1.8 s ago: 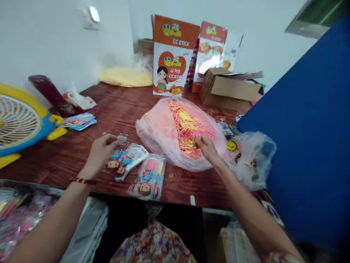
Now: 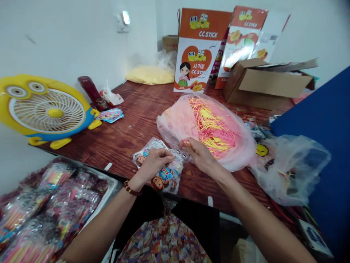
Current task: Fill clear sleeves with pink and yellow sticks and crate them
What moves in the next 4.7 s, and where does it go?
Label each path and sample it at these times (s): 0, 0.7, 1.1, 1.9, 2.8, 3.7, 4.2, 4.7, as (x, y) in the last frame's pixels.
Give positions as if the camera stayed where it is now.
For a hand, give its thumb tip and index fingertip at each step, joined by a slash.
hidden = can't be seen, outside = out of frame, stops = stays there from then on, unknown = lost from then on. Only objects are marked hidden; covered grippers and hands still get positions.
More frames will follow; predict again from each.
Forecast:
clear cartoon-printed sleeve: (165, 172) (158, 176) (163, 176) (158, 174) (159, 175) (168, 173) (171, 176) (171, 176)
clear cartoon-printed sleeve: (148, 152) (148, 152) (148, 152) (148, 152) (148, 152) (148, 152) (148, 152) (157, 149)
bunch of pink and yellow sticks: (185, 144) (185, 143) (191, 145) (174, 161) (170, 157) (170, 159) stops
left hand: (176, 158)/(173, 162) (172, 160)/(168, 169) (174, 161)/(173, 168) (171, 156)/(173, 156) (173, 162)/(174, 159) (167, 165)/(165, 155) (152, 149)/(149, 142) (153, 147)/(149, 142)
right hand: (184, 146)/(183, 150) (179, 147)/(179, 151) (191, 138)/(188, 139) (179, 157)/(175, 147) (174, 158)/(176, 156) (179, 159)/(181, 161) (232, 141)/(231, 141) (228, 142)/(227, 143)

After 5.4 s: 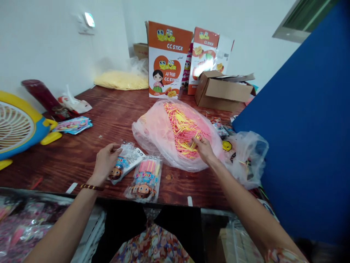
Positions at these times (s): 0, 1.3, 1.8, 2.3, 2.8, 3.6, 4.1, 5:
clear cartoon-printed sleeve: (121, 162) (134, 187) (138, 184) (141, 181) (142, 181) (146, 170) (149, 173) (152, 175)
bunch of pink and yellow sticks: (196, 142) (151, 152) (158, 147) (158, 149) (159, 149) (151, 152) (158, 150) (162, 151)
left hand: (121, 150)/(120, 149) (145, 167)/(141, 175) (146, 166)/(145, 173) (147, 165)/(149, 170) (147, 163)/(148, 169) (150, 154)/(151, 157) (155, 155)/(156, 160) (157, 157)/(158, 165)
right hand: (194, 137)/(192, 142) (147, 156)/(153, 160) (158, 139)/(160, 140) (155, 142)/(155, 143) (157, 144)/(155, 147) (150, 144)/(147, 143) (163, 132)/(162, 135) (166, 138)/(165, 140)

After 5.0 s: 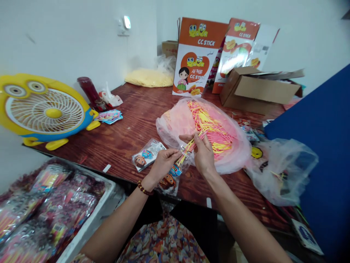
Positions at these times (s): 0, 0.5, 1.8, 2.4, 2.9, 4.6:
clear cartoon-printed sleeve: (176, 169) (176, 168) (171, 169) (167, 172) stops
bunch of pink and yellow sticks: (189, 148) (180, 158) (173, 156) (169, 161) stops
left hand: (183, 153)/(182, 161) (182, 152)/(183, 155) (177, 163)/(177, 160) (170, 166)/(170, 167) (160, 164)/(159, 157) unknown
right hand: (195, 135)/(193, 138) (186, 146)/(181, 138) (176, 157)/(178, 158) (176, 155)/(177, 161) (184, 156)/(185, 160) (224, 141)/(224, 146)

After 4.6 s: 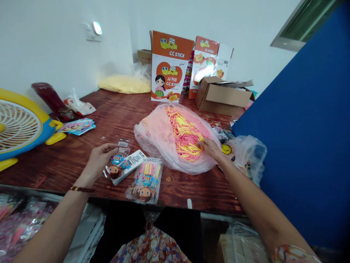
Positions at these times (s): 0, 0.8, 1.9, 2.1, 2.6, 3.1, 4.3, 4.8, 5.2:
clear cartoon-printed sleeve: hidden (127, 164) (149, 178) (154, 182) (147, 185) (152, 183) (153, 179) (153, 171) (154, 170)
bunch of pink and yellow sticks: (201, 140) (195, 149) (190, 148) (189, 148) (162, 157) (184, 143) (162, 162) (158, 161) (157, 160)
right hand: (199, 142)/(200, 146) (191, 147)/(190, 151) unknown

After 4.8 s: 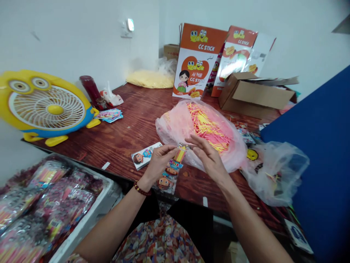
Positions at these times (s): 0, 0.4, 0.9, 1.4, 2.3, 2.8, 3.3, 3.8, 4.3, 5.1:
clear cartoon-printed sleeve: (176, 163) (176, 162) (173, 164) (171, 169) (168, 170) (171, 173) stops
clear cartoon-printed sleeve: (145, 155) (145, 155) (145, 155) (145, 155) (145, 155) (145, 155) (152, 155) (149, 150) (151, 149) (172, 162)
bunch of pink and yellow sticks: (180, 154) (179, 154) (175, 153) (173, 157) (170, 160) stops
left hand: (179, 150)/(180, 151) (177, 153)/(177, 150) (178, 159)/(178, 157) (176, 165)/(175, 161) (158, 155)/(157, 151) (154, 150)/(150, 146) (152, 147)/(149, 145) (152, 144)/(148, 144) (152, 142)/(147, 141) (168, 152)/(164, 150)
right hand: (190, 150)/(185, 143) (187, 148)/(185, 151) (178, 156)/(179, 157) (176, 160)/(177, 162) (190, 155)/(192, 159) (221, 151)/(219, 150) (219, 149)/(216, 148) (219, 147)/(217, 148) (214, 145)/(214, 145) (209, 152)/(209, 152)

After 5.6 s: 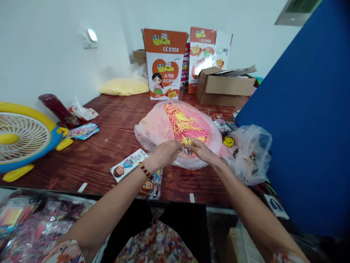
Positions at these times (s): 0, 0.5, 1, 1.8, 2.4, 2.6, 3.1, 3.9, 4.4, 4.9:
clear cartoon-printed sleeve: (183, 153) (193, 157) (190, 163) (140, 185) (137, 185) (134, 185) (126, 178) (112, 172) (120, 175) (72, 188)
bunch of pink and yellow sticks: (187, 142) (191, 140) (190, 147) (171, 150) (175, 145) (171, 149) (160, 152) (156, 153) (155, 153) (136, 157)
single yellow stick: hidden hidden hidden hidden hidden hidden hidden (181, 129) (169, 151) (170, 155)
left hand: (178, 150)/(182, 152) (188, 152)/(186, 155) (179, 153)/(177, 154) (165, 164)/(161, 172) (162, 165)/(163, 170) (161, 164)/(163, 168) (158, 158)/(161, 161) (151, 150)/(156, 150) (155, 158)/(158, 155) (142, 164)/(141, 163)
right hand: (183, 145)/(187, 147) (188, 143)/(188, 143) (187, 148)/(187, 148) (169, 156)/(173, 158) (172, 142)/(172, 140) (168, 149)/(167, 147) (162, 142)/(157, 143) (179, 127)/(178, 128) (158, 154)/(163, 158) (161, 160)/(163, 163)

